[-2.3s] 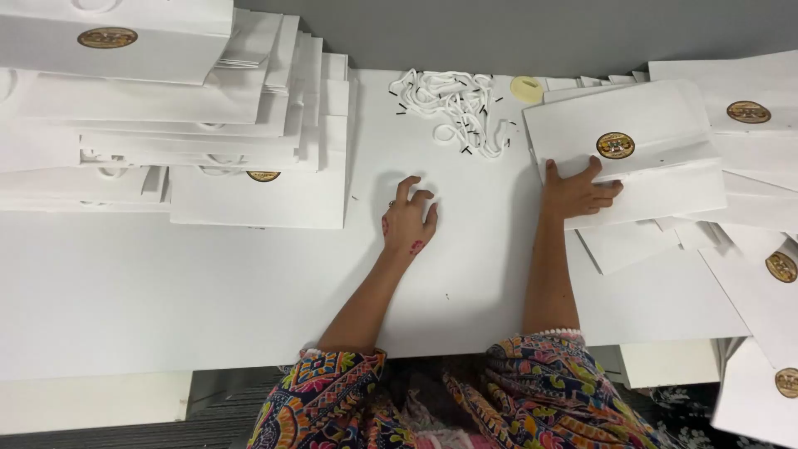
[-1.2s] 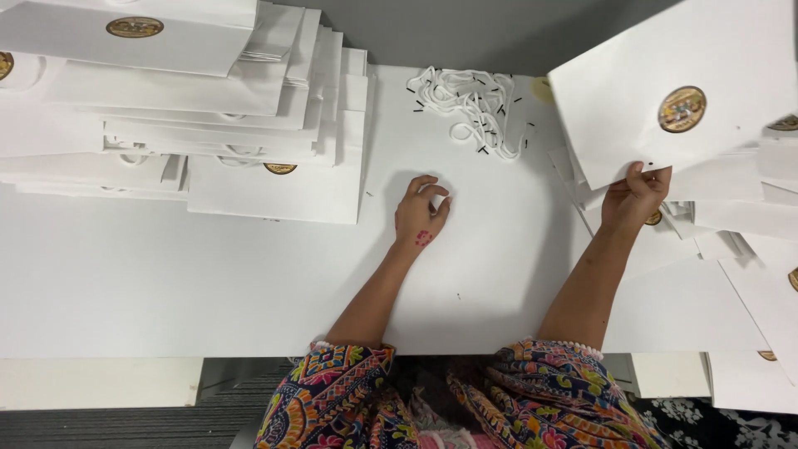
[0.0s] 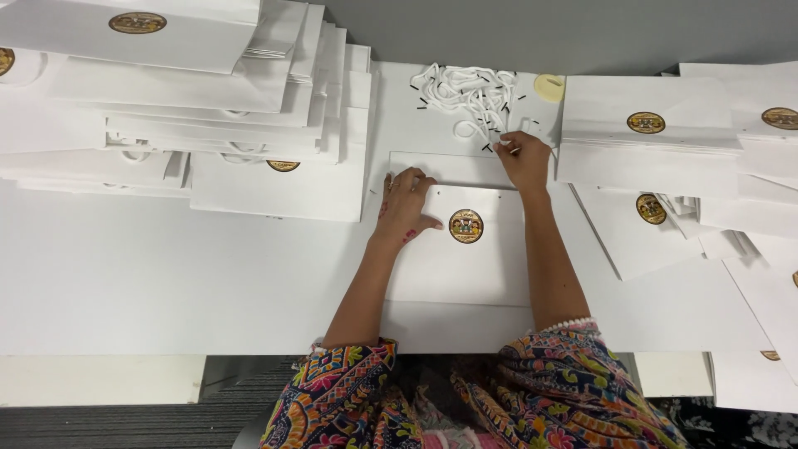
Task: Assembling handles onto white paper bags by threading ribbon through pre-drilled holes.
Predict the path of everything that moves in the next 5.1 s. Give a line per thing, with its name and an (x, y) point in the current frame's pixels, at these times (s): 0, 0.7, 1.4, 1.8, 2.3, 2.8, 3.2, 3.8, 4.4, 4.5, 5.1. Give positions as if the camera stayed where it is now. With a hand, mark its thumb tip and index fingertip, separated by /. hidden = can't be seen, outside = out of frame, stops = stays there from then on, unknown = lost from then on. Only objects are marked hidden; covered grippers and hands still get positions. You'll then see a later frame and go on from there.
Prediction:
white cord handle with black tips: (503, 145) (634, 138) (470, 244) (511, 253) (465, 196) (464, 197) (457, 197) (450, 198) (458, 201) (457, 200) (447, 197)
left hand: (440, 232)/(432, 184) (444, 219)/(434, 192) (438, 209)/(434, 188) (440, 211)/(434, 189) (439, 209)/(433, 187) (441, 209)/(434, 187) (441, 208)/(435, 186) (440, 208)/(434, 186) (439, 205)/(434, 188) (438, 203)/(434, 188) (431, 204)/(433, 186)
right hand: (495, 145)/(502, 138) (649, 134)/(638, 133) (514, 252)/(511, 246) (521, 223)/(531, 216) (449, 189)/(463, 186) (450, 190)/(463, 184) (448, 189)/(455, 190) (452, 191)/(450, 192) (445, 190)/(457, 188) (446, 192)/(455, 191) (444, 192)/(448, 193)

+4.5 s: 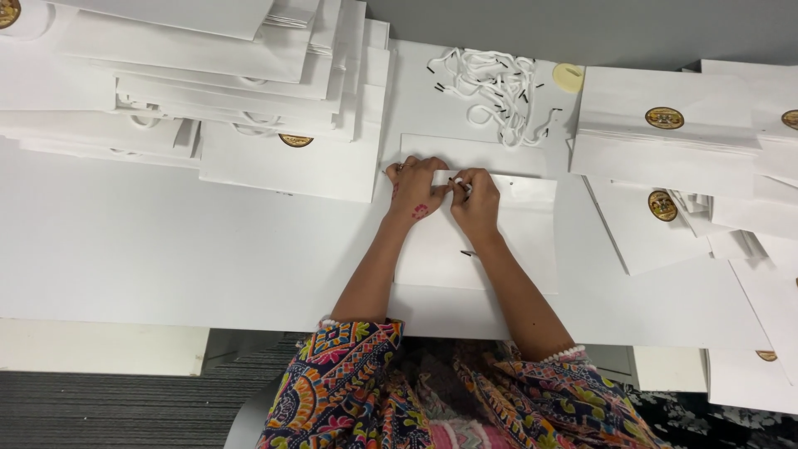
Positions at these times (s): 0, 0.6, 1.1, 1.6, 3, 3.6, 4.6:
white cord handle with black tips: (468, 188) (457, 184) (474, 189) (475, 190) (489, 223) (489, 224) (493, 190)
left hand: (447, 190)/(444, 174) (440, 191)/(443, 172) (445, 190)/(443, 173) (442, 189)/(443, 173) (445, 189)/(445, 184) (444, 190)/(443, 181) (460, 205)/(471, 183)
right hand: (456, 180)/(466, 179) (454, 179)/(459, 180) (461, 181)/(464, 181) (453, 180)/(460, 174) (459, 179)/(459, 177) (459, 195)/(465, 184) (502, 161)/(488, 172)

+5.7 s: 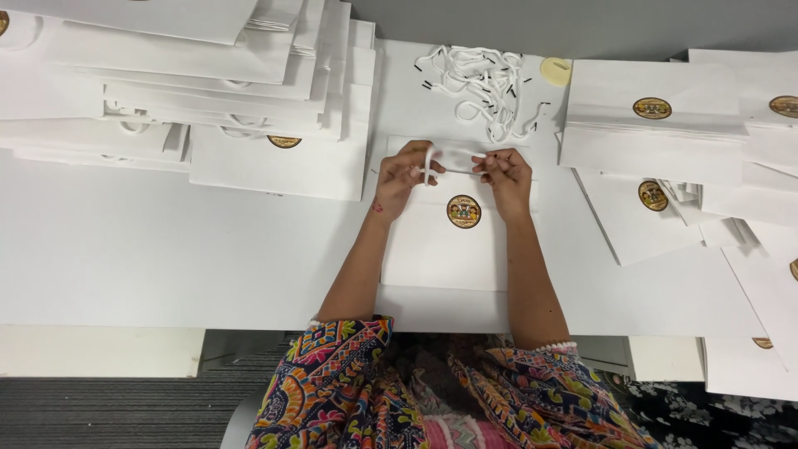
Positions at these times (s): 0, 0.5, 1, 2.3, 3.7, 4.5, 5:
white cord handle with black tips: (451, 150) (496, 201) (508, 224) (509, 228) (507, 226) (509, 236) (512, 237)
left hand: (422, 168)/(428, 129) (466, 223)/(451, 214) (495, 251)/(484, 170) (494, 249)/(493, 181) stops
right hand: (489, 157)/(487, 156) (534, 158)/(529, 147) (511, 176)/(513, 168) (501, 187)/(516, 183) (509, 191)/(518, 198) (495, 208)/(501, 208) (509, 211)/(509, 212)

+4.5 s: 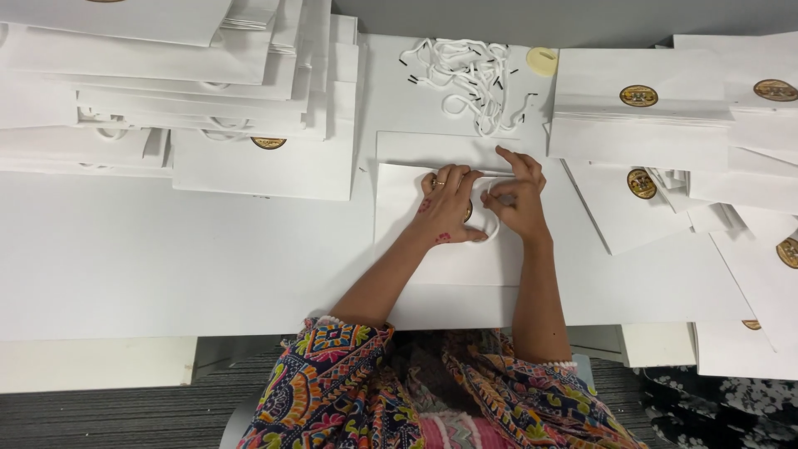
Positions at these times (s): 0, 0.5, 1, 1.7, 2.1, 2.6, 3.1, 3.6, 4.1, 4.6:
white paper bag with round logo: (450, 212) (451, 212) (453, 213) (444, 201) (448, 198) (449, 192) (442, 189) (441, 187) (448, 192) (446, 193)
white cord handle with black tips: (491, 229) (494, 229) (445, 215) stops
left hand: (483, 243)/(480, 176) (481, 243)/(482, 177) (466, 201)/(440, 163) (436, 162)/(423, 163) (440, 183)/(436, 172) (425, 174)/(431, 165) (428, 164)/(420, 178) (411, 175)/(409, 170) (405, 183)/(405, 173) (408, 184)/(405, 170)
right hand: (483, 201)/(489, 202) (497, 204)/(497, 205) (478, 207)/(490, 164) (469, 184)/(476, 161) (472, 181)/(480, 171) (474, 183)/(471, 182) (455, 187)/(469, 191) (454, 185)/(465, 171) (487, 130)/(492, 127) (473, 117)/(480, 116)

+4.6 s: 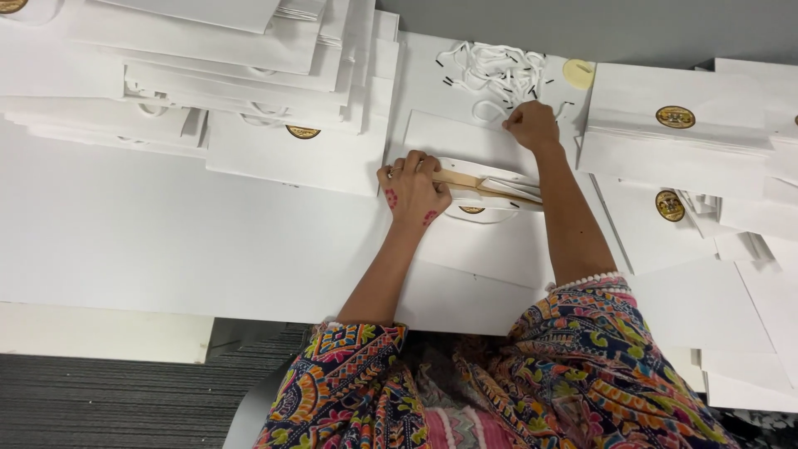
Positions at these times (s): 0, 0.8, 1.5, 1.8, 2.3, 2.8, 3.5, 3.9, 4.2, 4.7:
white cord handle with black tips: (514, 115) (578, 116) (510, 121) (491, 168) (502, 178) (504, 180) (501, 180) (503, 180) (503, 180) (517, 174)
white cord handle with black tips: hidden (571, 123) (592, 145) stops
right hand: (504, 126)/(511, 126) (591, 76)/(588, 77) (507, 123)/(507, 125) (471, 155)/(467, 151) (463, 161)/(459, 159) (464, 164)/(455, 162) (467, 172)/(461, 164) (465, 171)/(458, 168) (465, 168)/(460, 165) (452, 171)/(463, 167)

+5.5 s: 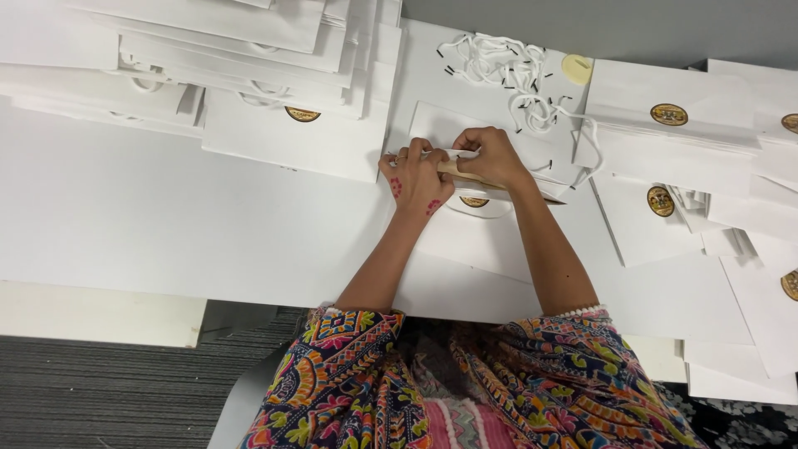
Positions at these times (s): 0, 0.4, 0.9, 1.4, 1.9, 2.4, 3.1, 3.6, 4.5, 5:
white cord handle with black tips: (524, 167) (527, 168) (493, 149) (479, 142) (487, 115) (531, 134) (518, 155) (530, 153) stops
left hand: (438, 176)/(443, 161) (438, 177)/(443, 162) (437, 178)/(441, 161) (437, 178)/(441, 161) (437, 181)/(441, 161) (471, 174)/(474, 158) (468, 191)/(482, 194) (491, 206)/(486, 183) (507, 205)/(484, 183) (508, 205)/(484, 183)
right hand: (457, 166)/(459, 155) (462, 164)/(465, 159) (474, 146)/(467, 141) (455, 135)/(451, 138) (496, 100)/(486, 104) (573, 119)/(576, 113) (555, 153)/(553, 149) (537, 156)/(535, 154) (525, 172)/(524, 145) (528, 173)/(531, 152)

